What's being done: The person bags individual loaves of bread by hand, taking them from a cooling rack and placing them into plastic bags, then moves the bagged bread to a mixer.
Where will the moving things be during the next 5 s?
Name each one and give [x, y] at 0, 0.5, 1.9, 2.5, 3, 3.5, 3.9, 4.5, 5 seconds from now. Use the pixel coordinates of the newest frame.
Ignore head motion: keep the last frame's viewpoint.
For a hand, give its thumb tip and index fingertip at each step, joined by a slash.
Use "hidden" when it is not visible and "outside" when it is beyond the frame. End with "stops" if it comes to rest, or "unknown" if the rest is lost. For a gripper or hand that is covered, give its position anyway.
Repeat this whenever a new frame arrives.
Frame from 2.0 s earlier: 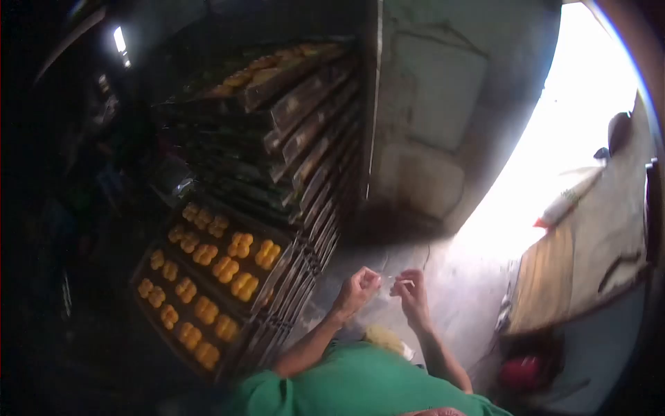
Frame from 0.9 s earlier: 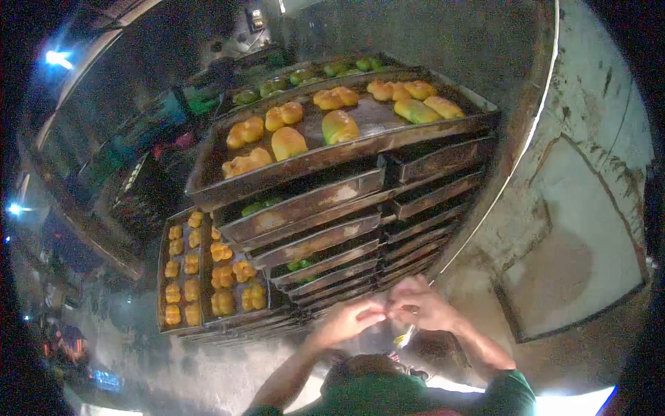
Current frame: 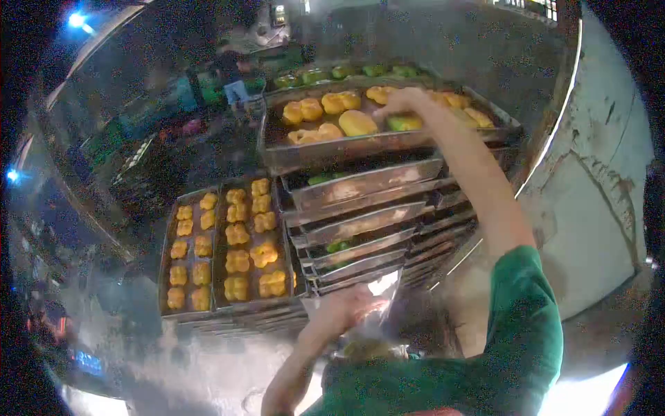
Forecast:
green-striped bread loaf: [404, 123] [422, 131] [495, 322] [413, 323] [362, 320] [380, 292] [425, 295] [456, 341] [496, 335]
golden bread loaf with green tip: [357, 124] [357, 124] [357, 124] [357, 124] [358, 124] [396, 90] [494, 199] [488, 287] [531, 285]
clear plastic bag with yellow logo: [378, 300] [382, 291] [508, 319] [427, 316] [369, 305] [388, 276] [432, 295] [477, 320] [512, 313]
clear plastic bag with yellow logo: hidden hidden [473, 333] [387, 346] [393, 337] [399, 325] [405, 314] [437, 363] [481, 344]
left hand: [369, 306]/[383, 295] [370, 288]/[379, 284] [499, 283]/[491, 281] [417, 301]/[429, 296] [365, 306]/[371, 300] [382, 276]/[390, 276] [435, 265]/[439, 266] [507, 265]/[499, 257] [536, 254]/[520, 253]
right hand: [387, 114]/[382, 93] [435, 76]/[431, 71] [534, 291]/[531, 284] [429, 105]/[424, 112] [337, 121]/[352, 113] [397, 71]/[400, 63] [529, 168]/[516, 138] [514, 251]/[504, 230] [557, 263]/[563, 227]

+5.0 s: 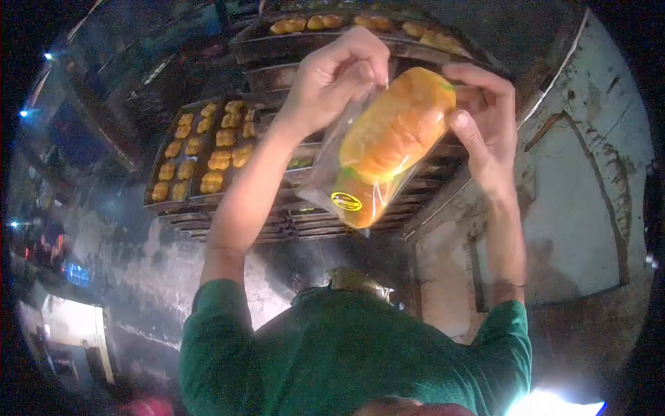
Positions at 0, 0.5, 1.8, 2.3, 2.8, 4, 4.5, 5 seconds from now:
green-striped bread loaf: [364, 200] [357, 194] [368, 189] [399, 172] [401, 190] [404, 211] [417, 234] [328, 252]
golden bread loaf with green tip: [397, 125] [391, 117] [365, 126] [392, 125] [371, 149] [374, 163] [394, 197] [299, 237]
clear plastic bag with yellow logo: [374, 161] [373, 158] [391, 169] [401, 162] [380, 180] [365, 190] [392, 223] [309, 246]
clear plastic bag with yellow logo: [319, 179] [313, 172] [307, 151] [339, 162] [341, 223] [458, 195] [445, 195] [409, 234]
left hand: [384, 73]/[373, 80] [364, 59]/[369, 64] [350, 97]/[351, 93] [342, 98]/[348, 87] [373, 169]/[376, 150] [376, 169]/[386, 152] [398, 207]/[403, 191] [314, 239]/[290, 232]
right hand: [450, 118]/[458, 75] [442, 123]/[456, 90] [422, 93]/[425, 89] [428, 104]/[428, 99] [397, 113]/[397, 108] [481, 209]/[476, 206] [451, 202]/[464, 183] [428, 223]/[422, 221]

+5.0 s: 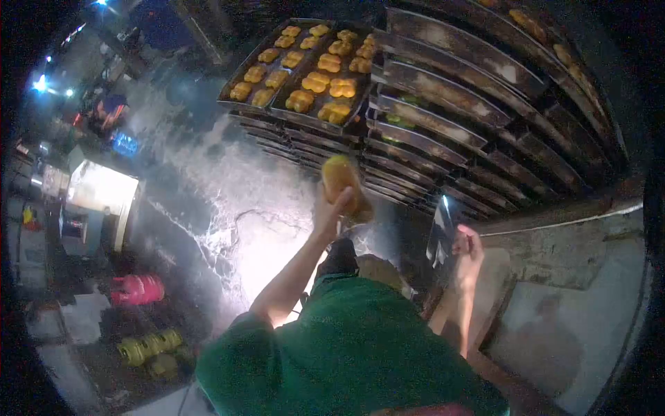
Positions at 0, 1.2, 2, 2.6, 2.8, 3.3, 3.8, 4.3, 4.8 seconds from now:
green-striped bread loaf: [359, 209] hidden hidden hidden hidden hidden hidden [516, 23] [516, 23]
golden bread loaf with green tip: [341, 182] [516, 7] [506, 16] stops
clear plastic bag with yellow logo: [348, 196] [523, 26] [497, 16] stops
clear plastic bag with yellow logo: [443, 233] [487, 157] [507, 159] [521, 232] [523, 255] [522, 305] [486, 197] [499, 182] [548, 143]
left hand: [351, 191]/[333, 173] [516, 9]/outside [476, 54]/[498, 12] [490, 186]/[492, 187] [511, 249]/[523, 241] [525, 296]/[539, 288] [509, 194]/[509, 190] [510, 179]/[510, 173] [544, 150]/[546, 141]
right hand: [465, 233]/[461, 228] [498, 180]/[500, 170] [521, 176]/[543, 182] [516, 206]/[538, 197] [518, 273]/[531, 263] [528, 321]/[529, 316] [509, 213]/[504, 214] [506, 200]/[504, 200] [581, 70]/[579, 71]

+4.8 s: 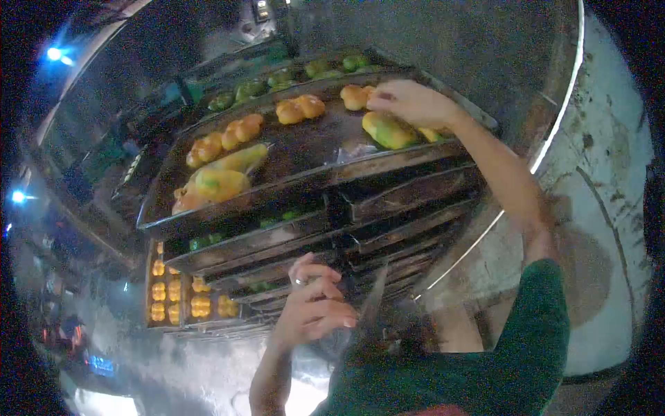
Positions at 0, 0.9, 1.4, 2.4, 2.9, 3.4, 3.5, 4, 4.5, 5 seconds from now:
yellow-green bread loaf: [390, 131] [358, 311] [328, 341] [358, 306] [379, 313] [343, 341] [339, 343] [334, 345] [309, 340] [311, 353]
golden bread loaf with green ends: [428, 131] [428, 131] [428, 131] [428, 131] [428, 131] [423, 119] [423, 114] [391, 164] [327, 238] [310, 268]
clear plastic bag with yellow logo: [359, 312] [331, 365] [313, 377] [353, 337] [379, 301] [340, 334] [335, 337] [328, 347] [300, 343] [306, 334]
left hand: [355, 329]/[354, 314] [328, 358]/[333, 353] [327, 356]/[325, 345] [309, 304]/[322, 292] [363, 318]/[370, 308] [330, 345]/[330, 334] [327, 347]/[328, 336] [321, 343]/[315, 326] [303, 308]/[295, 288] [295, 275]/[291, 266]
right hand: [370, 108]/[374, 105] [346, 299]/[368, 244] [319, 347]/[331, 306] [396, 298]/[403, 281] [445, 109]/[436, 101] [408, 117]/[414, 99] [407, 108]/[412, 87] [404, 113]/[392, 98] [310, 228]/[324, 168] [311, 224]/[303, 214]

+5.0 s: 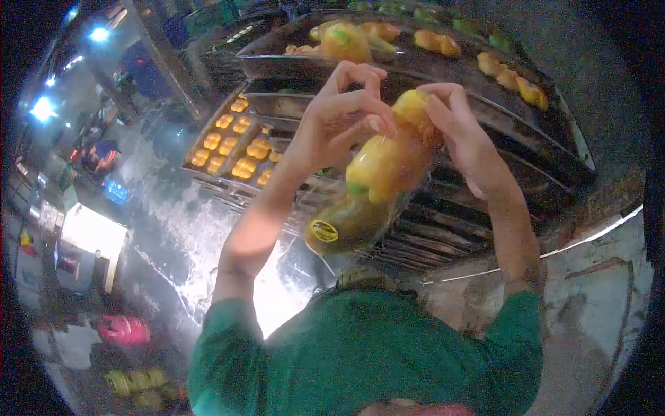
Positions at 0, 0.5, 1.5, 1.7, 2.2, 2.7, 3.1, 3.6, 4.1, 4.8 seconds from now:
yellow-green bread loaf: [348, 222] [343, 207] [383, 237] [429, 231] [323, 253] [260, 246] [285, 289] [320, 287] [325, 287] [327, 293]
golden bread loaf with green ends: [395, 149] [392, 150] [399, 154] [385, 181] [251, 195] [216, 191] [270, 228] [308, 225] [314, 232] [319, 252]
clear plastic bag with yellow logo: [359, 198] [362, 186] [383, 208] [405, 211] [301, 229] [253, 222] [283, 266] [319, 260] [324, 261] [326, 264]
left hand: [389, 132]/[389, 124] [385, 119]/[385, 119] [340, 117]/[350, 125] [340, 165]/[337, 173] [237, 241]/[308, 161] [242, 208]/[248, 168] [258, 241]/[292, 231] [271, 243]/[316, 233] [281, 241]/[320, 221] [297, 229]/[341, 229]
right hand: [429, 99]/[420, 96] [434, 123]/[426, 99] [441, 162]/[452, 145] [435, 175]/[442, 158] [303, 171]/[304, 160] [237, 152]/[232, 116] [275, 203]/[280, 192] [320, 187]/[319, 186] [326, 195]/[324, 197] [332, 234]/[319, 215]

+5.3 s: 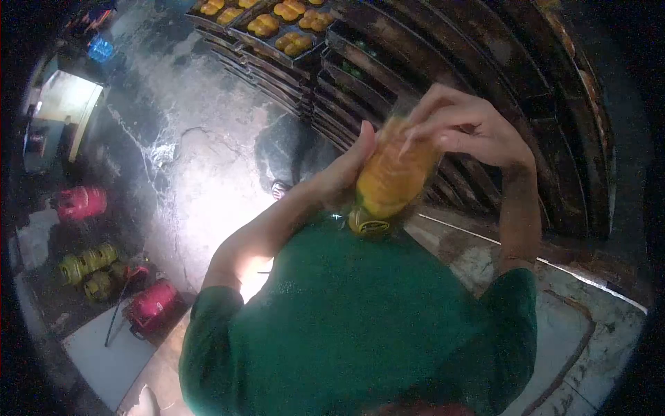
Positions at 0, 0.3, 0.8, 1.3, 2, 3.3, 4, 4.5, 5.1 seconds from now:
green-striped bread loaf: [558, 13] [558, 13] [558, 13] [558, 13] hidden [146, 76] [107, 39] [126, 23] hidden
golden bread loaf with green tip: outside outside outside outside hidden [136, 71] [104, 35] [124, 18] hidden
yellow-green bread loaf: [376, 219] [386, 215] [385, 190] [383, 169] [340, 175] [110, 134] [77, 82] [80, 48] hidden
golden bread loaf with green ends: [397, 168] [404, 162] [417, 163] [355, 132] [299, 148] [97, 145] [69, 89] hidden hidden
clear plastic bag with yellow logo: outside outside outside outside hidden [142, 74] [107, 37] [127, 20] hidden
clear plastic bag with yellow logo: [389, 182] [400, 169] [417, 165] [364, 153] [316, 162] [103, 141] [73, 86] [77, 37] hidden
left hand: [361, 116]/[407, 132] [360, 136]/[407, 121] [409, 208]/[402, 119] [362, 148]/[350, 114] [303, 178]/[294, 123] [100, 140]/[103, 146] [71, 83]/[69, 93] unknown
right hand: [435, 145]/[416, 134] [441, 131]/[428, 124] [469, 144]/[463, 142] unknown

